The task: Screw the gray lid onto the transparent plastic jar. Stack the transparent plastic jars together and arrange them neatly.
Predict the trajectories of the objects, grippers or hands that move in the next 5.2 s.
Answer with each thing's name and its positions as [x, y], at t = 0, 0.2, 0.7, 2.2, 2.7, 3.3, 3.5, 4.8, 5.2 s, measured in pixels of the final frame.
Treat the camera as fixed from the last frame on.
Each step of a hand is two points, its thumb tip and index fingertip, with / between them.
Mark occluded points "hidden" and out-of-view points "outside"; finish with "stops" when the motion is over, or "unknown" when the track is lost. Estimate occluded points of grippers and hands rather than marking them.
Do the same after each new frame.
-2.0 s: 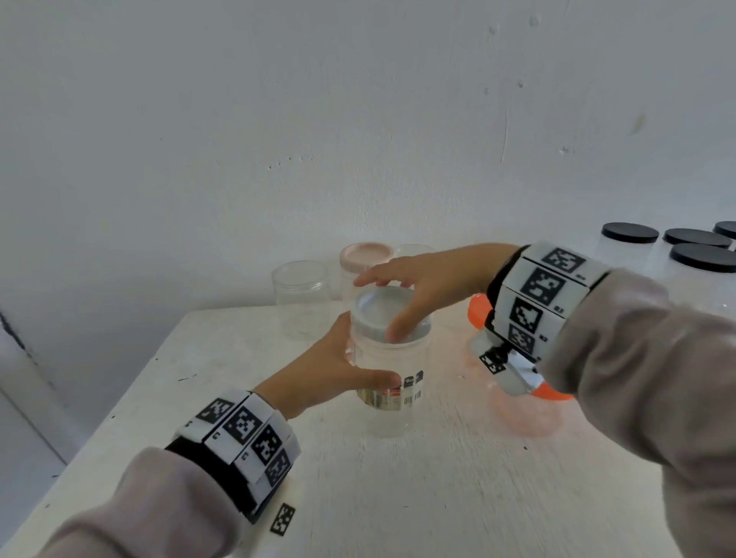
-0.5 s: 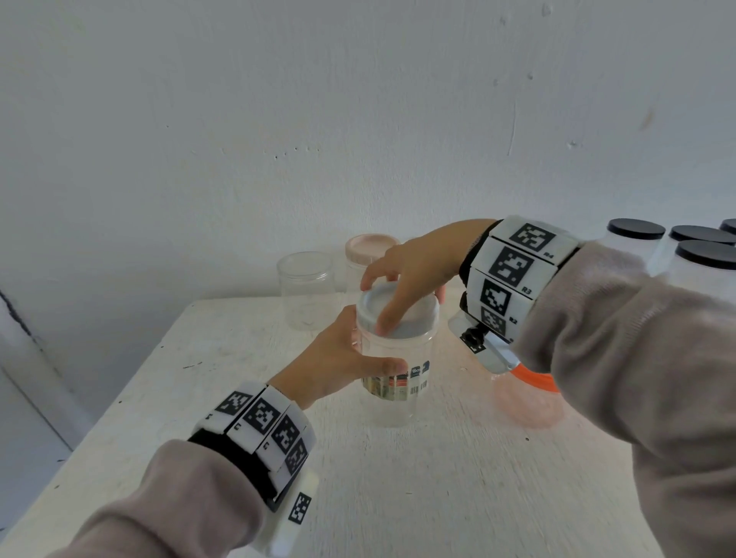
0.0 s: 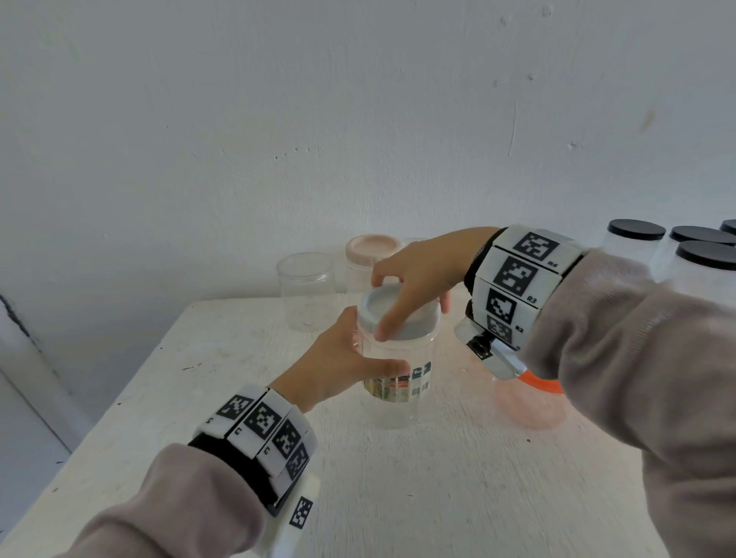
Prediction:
gray lid: [398, 313] [396, 310] [398, 312] [396, 312] [397, 311] [404, 307] [416, 302] [264, 272] [225, 236]
transparent jar with label: [398, 367] [397, 366] [399, 367] [397, 367] [398, 368] [397, 365] [406, 364] [256, 319] [220, 269]
transparent jar with pink lid: [367, 263] [367, 263] [367, 263] [367, 263] [367, 263] [367, 263] [367, 263] [362, 246] [341, 236]
left hand: [408, 365]/[383, 307] [409, 366]/[383, 306] [411, 364]/[379, 308] [412, 364]/[380, 307] [412, 365]/[385, 310] [430, 339]/[397, 260] [459, 322]/[394, 263] [284, 293]/[286, 256] [221, 264]/[239, 217]
right hand: [371, 337]/[371, 292] [384, 346]/[366, 289] [368, 337]/[371, 285] [376, 335]/[359, 286] [374, 330]/[364, 280] [386, 264]/[386, 246] [381, 245]/[385, 227] [343, 232]/[364, 215] [325, 225]/[343, 197]

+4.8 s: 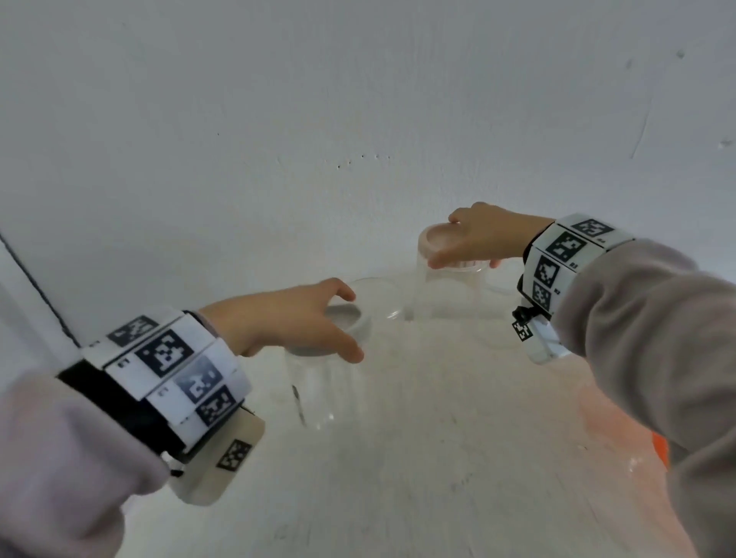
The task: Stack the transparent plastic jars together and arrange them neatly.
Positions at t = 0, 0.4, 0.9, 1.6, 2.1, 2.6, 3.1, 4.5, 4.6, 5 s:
gray lid: [336, 322] [284, 266] [297, 263] [270, 262] [294, 257] [302, 250] stops
transparent jar with label: [327, 385] [278, 307] [297, 306] [266, 309] [293, 300] [302, 293] [307, 288] stops
transparent jar with pink lid: [450, 282] [418, 264] [403, 229] [317, 273] [345, 284] [348, 284] [363, 270] stops
short clear jar: [377, 316] [377, 316] [377, 316] [377, 316] [377, 316] [377, 316] [377, 316] [430, 289] [431, 288] [424, 287]
left hand: [364, 356]/[360, 297] [279, 300]/[299, 241] [298, 294]/[311, 242] [283, 281]/[272, 241] [301, 278]/[293, 236] [307, 270]/[295, 231] [317, 264]/[299, 217] [451, 294]/[396, 266] [453, 291]/[393, 265] [444, 294]/[390, 285]
right hand: [427, 265]/[448, 240] [400, 251]/[419, 215] [384, 224]/[402, 184] [300, 261]/[324, 226] [334, 267]/[352, 248] [338, 266]/[356, 245] [349, 256]/[365, 209] [462, 284]/[493, 251] [459, 283]/[492, 253] [465, 288]/[502, 256]

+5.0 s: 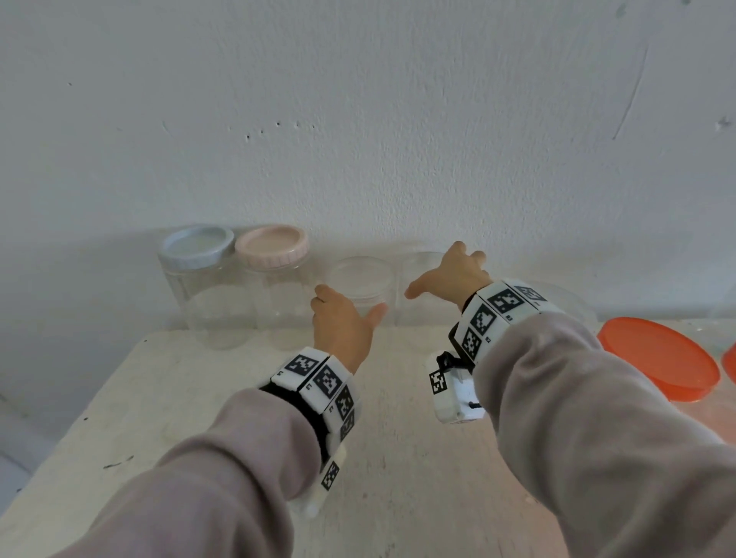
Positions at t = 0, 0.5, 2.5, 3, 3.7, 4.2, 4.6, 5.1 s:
short clear jar: [360, 292] [355, 292] hidden [370, 310] stops
wide clear jar: [566, 308] [566, 308] [548, 255] [421, 212] [388, 220] stops
wide jar with orange lid: hidden [665, 414] outside [617, 356] [617, 359] [624, 363] [633, 364] [579, 324]
small jar with orange lid: [664, 366] [664, 366] [664, 366] [664, 366] [617, 462] [639, 480] [646, 476] [593, 426]
left hand: [384, 302]/[322, 288] [369, 303]/[319, 287] [594, 261]/[510, 177] [458, 206]/[392, 152] [424, 211]/[345, 165] [660, 455]/[625, 318] [669, 483]/[626, 347] [610, 425]/[583, 339]
right hand: [410, 294]/[456, 254] [402, 288]/[450, 251] outside [631, 375]/[680, 265] [602, 457]/[677, 356] [610, 458]/[665, 383] outside outside

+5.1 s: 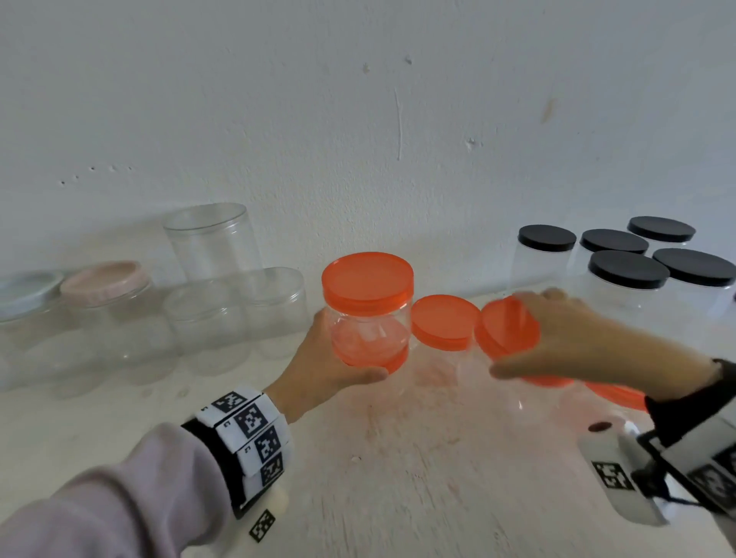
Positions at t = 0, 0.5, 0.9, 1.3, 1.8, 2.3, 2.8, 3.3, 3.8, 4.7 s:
wide jar with orange lid: [368, 304] [346, 287] [340, 290] [342, 288] [344, 269] [339, 266] [336, 260] stops
small jar with orange lid: [371, 380] [348, 348] [344, 350] [346, 350] [349, 321] [345, 315] [341, 304] stops
small jar with orange lid: [444, 339] [444, 339] [444, 339] [434, 332] [409, 295] [396, 293] stops
wide jar with orange lid: [520, 357] [448, 282] [453, 286] [449, 284] [419, 255] [400, 249] stops
wide jar with orange lid: [615, 400] [615, 400] [615, 400] [615, 400] [615, 400] [615, 400] [615, 400] [615, 400] [615, 400] outside
left hand: [390, 377]/[365, 314] [374, 345]/[337, 294] [372, 348]/[341, 293] [373, 351]/[327, 313] [375, 318]/[319, 297] [372, 310]/[308, 298] [352, 304]/[307, 296] [358, 302]/[313, 291] [428, 353]/[426, 336] [553, 355]/[496, 295]
right hand: [488, 378]/[504, 301] [420, 289]/[454, 242] [430, 313]/[500, 251] [424, 345]/[469, 307] [397, 306]/[440, 277] [382, 297]/[425, 270] [385, 300]/[423, 280] [400, 291]/[428, 265] [468, 334]/[479, 301] [650, 398]/[624, 305]

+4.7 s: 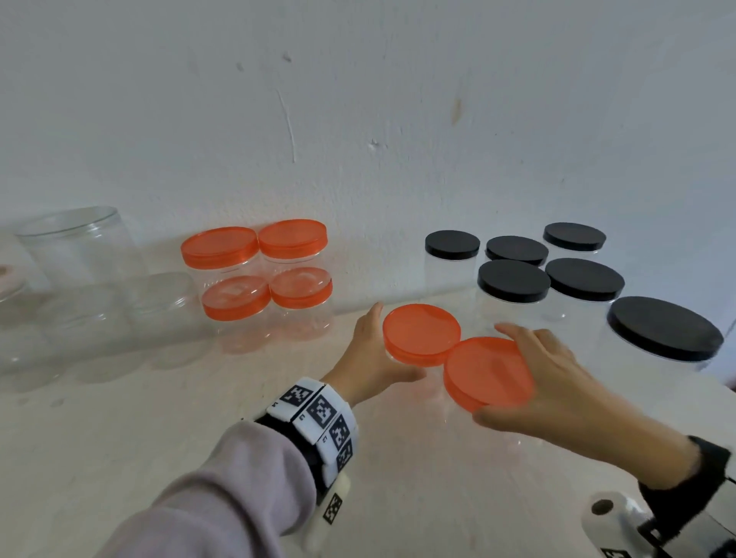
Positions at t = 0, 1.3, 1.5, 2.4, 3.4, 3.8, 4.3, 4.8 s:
small jar with orange lid: [420, 357] [362, 329] [366, 320] [363, 290] [361, 289] [369, 279] stops
wide jar with orange lid: [488, 395] [356, 280] [360, 273] [358, 245] stops
tall jar with black lid: [451, 277] [451, 277] [437, 268] [434, 271] [410, 259] [411, 245] stops
tall jar with black lid: [651, 366] [651, 366] [651, 366] [651, 366] [651, 366] [651, 366] [651, 366] [619, 367]
left hand: [426, 370]/[385, 305] [387, 335]/[327, 286] [388, 322]/[329, 285] [379, 289]/[331, 288] [368, 292]/[330, 288] [373, 292]/[366, 279] [463, 304]/[448, 280] [544, 306]/[488, 246]
right hand: [474, 424]/[486, 320] [422, 239]/[453, 214] [427, 237]/[448, 225] [427, 246]/[451, 230] [404, 256]/[439, 222] [408, 239]/[430, 205] [581, 263]/[584, 229] [655, 343]/[617, 280]

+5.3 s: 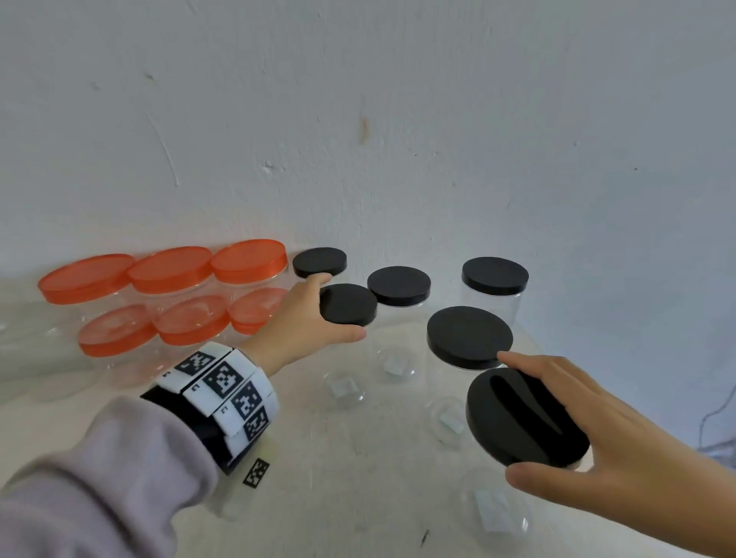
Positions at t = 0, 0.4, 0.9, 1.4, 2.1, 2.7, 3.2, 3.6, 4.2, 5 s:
tall jar with black lid: [346, 343] [317, 329] [314, 328] [308, 323] [308, 321] [309, 318] [309, 314] stops
tall jar with black lid: [398, 322] [398, 322] [398, 322] [398, 322] [398, 322] [398, 322] [398, 322] [387, 290] [369, 278] [375, 279]
tall jar with black lid: [462, 370] [462, 370] [462, 370] [462, 370] [450, 342] [416, 362] stops
tall jar with black lid: [513, 454] [509, 451] [364, 416] [350, 384] stops
left hand: [366, 331]/[330, 271] [329, 312]/[314, 282] [335, 304]/[322, 285] [334, 306]/[319, 285] [332, 304]/[308, 278] [332, 304]/[307, 275] [332, 304]/[311, 277] [332, 302]/[310, 274] stops
right hand: [517, 489]/[491, 352] [515, 489]/[479, 353] [327, 432]/[340, 315] [312, 374]/[333, 299] [423, 339]/[429, 277] [391, 353]/[396, 282] [387, 282]/[385, 253] [377, 307]/[371, 268] [358, 271]/[372, 250] [381, 241]/[383, 205]

